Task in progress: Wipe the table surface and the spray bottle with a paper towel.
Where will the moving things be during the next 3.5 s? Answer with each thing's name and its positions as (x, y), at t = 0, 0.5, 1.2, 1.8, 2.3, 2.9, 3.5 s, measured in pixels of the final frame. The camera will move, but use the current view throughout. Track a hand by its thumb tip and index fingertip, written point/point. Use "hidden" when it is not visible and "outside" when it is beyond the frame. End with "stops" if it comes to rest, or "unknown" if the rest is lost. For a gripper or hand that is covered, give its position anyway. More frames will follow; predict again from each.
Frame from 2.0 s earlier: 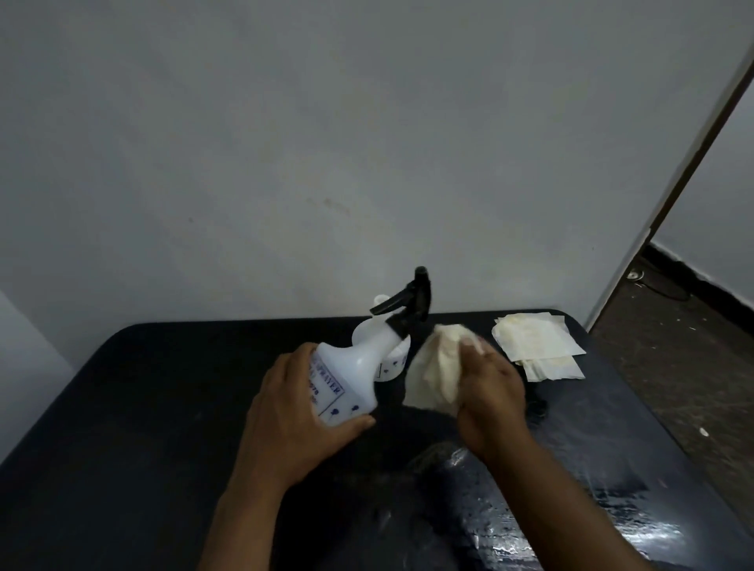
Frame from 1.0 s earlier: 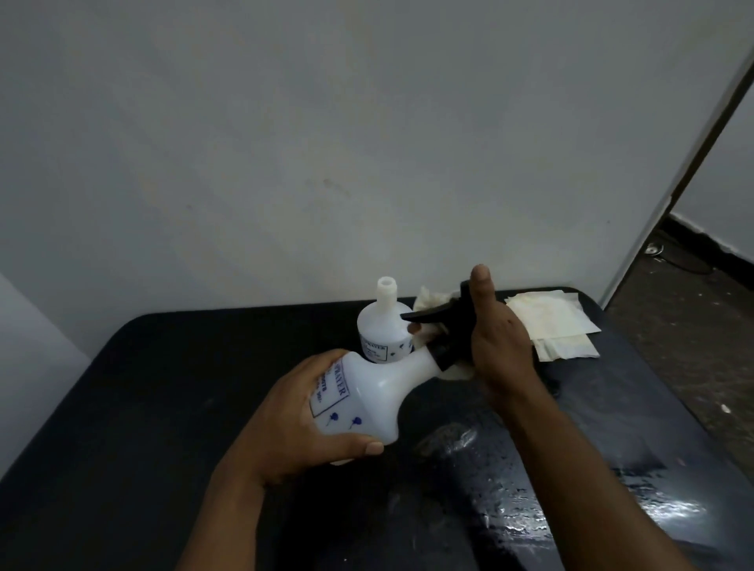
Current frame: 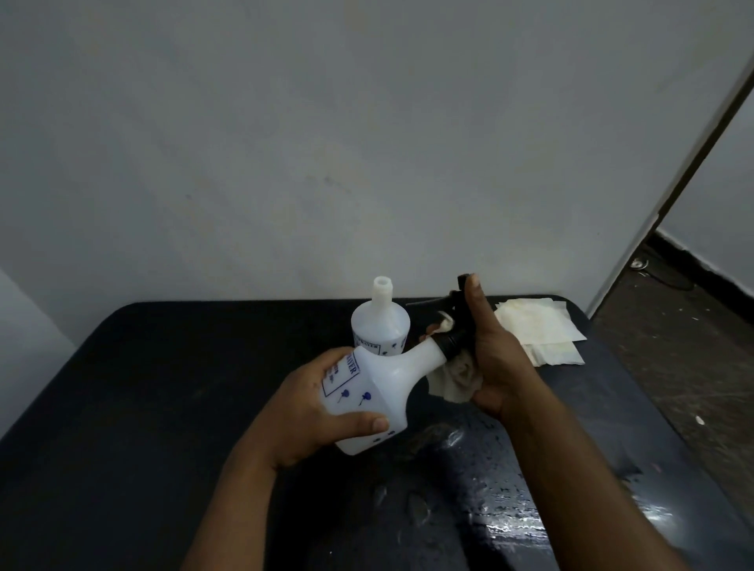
white spray bottle with black trigger: (384, 381) (363, 372) (372, 376) (371, 337) (323, 317) (342, 320) (340, 369)
crumpled paper towel: (454, 370) (459, 345) (467, 350) (406, 313) (380, 331) (390, 376) (399, 335)
left hand: (385, 432)/(374, 359) (362, 430)/(349, 347) (363, 435)/(359, 350) (372, 365)/(368, 337) (319, 331)/(338, 316) (369, 347)/(324, 305) (326, 324)/(336, 305)
right hand: (469, 278)/(430, 312) (478, 312)/(434, 302) (470, 324)/(440, 323) (400, 316)/(379, 307) (354, 348)/(350, 309) (389, 345)/(371, 362) (393, 339)/(371, 324)

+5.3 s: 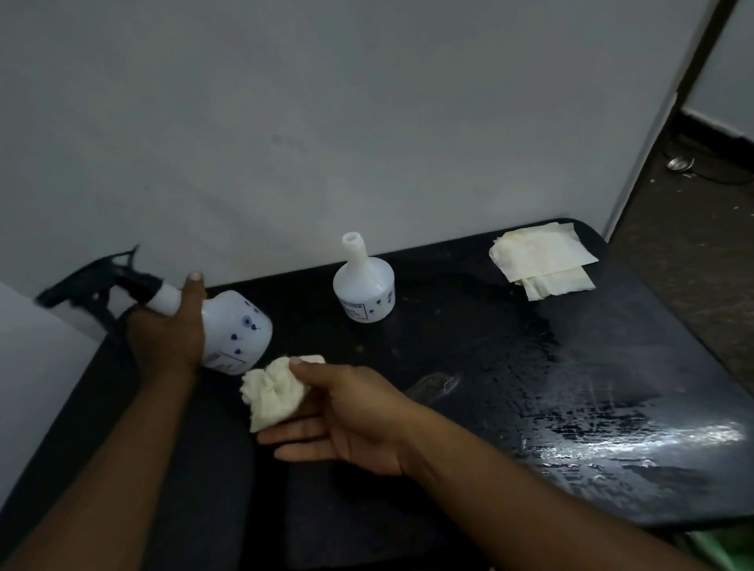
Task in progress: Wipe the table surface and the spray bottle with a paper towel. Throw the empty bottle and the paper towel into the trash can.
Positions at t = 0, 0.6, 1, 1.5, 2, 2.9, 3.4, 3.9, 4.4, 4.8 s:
white spray bottle with black trigger: (206, 320) (248, 272) stops
white capless plastic bottle: (364, 284) (364, 284) (364, 284) (364, 284) (364, 284) (364, 284) (364, 284) (364, 284) (364, 284) (421, 253)
crumpled paper towel: (277, 391) (319, 390) (352, 353) (368, 345) (179, 370) (255, 364) (339, 339) (353, 417) (490, 353) (582, 385)
left hand: (193, 274)/(191, 292) (261, 237)/(227, 240) (258, 258)/(226, 250) (71, 328)/(53, 313) outside (27, 382)/(65, 370) (30, 380)/(63, 376) (178, 360)/(202, 350) (365, 275)/(349, 269) (448, 256)/(386, 226)
right hand: (292, 364)/(266, 388) (311, 345)/(330, 367) (344, 351)/(344, 346) (332, 385)/(374, 347) (134, 435)/(165, 380) (222, 444)/(247, 366) (317, 398)/(334, 339) (352, 488)/(361, 430) (484, 359)/(487, 356) (570, 382)/(570, 375)

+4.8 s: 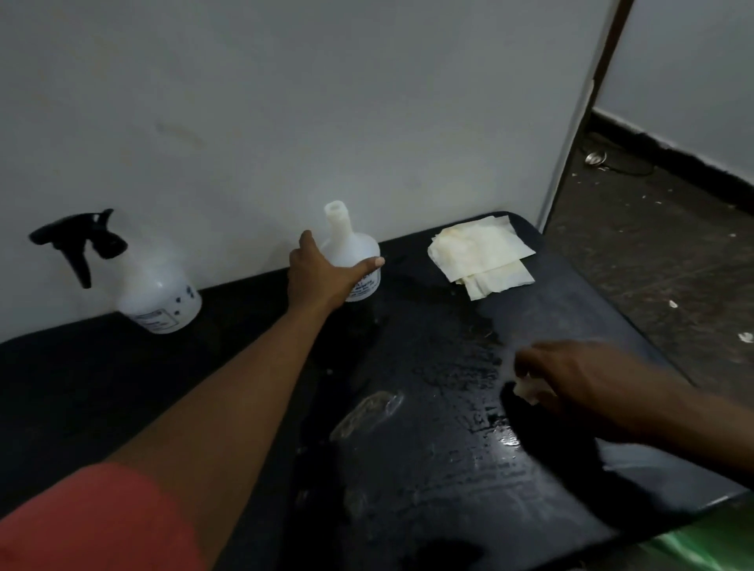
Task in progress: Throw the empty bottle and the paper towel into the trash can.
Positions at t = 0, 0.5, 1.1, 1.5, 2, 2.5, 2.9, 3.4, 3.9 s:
white capless plastic bottle: (351, 257) (338, 258) (354, 316) (701, 356) outside outside outside stops
crumpled paper towel: (530, 387) (476, 315) (542, 357) outside outside outside outside outside outside
left hand: (382, 258)/(312, 229) (369, 279)/(325, 239) (401, 359)/(357, 280) (753, 432)/(673, 312) outside outside outside outside/(753, 279) outside
right hand: (518, 388)/(518, 379) (471, 312)/(468, 308) (555, 344)/(544, 378) outside outside outside outside outside outside

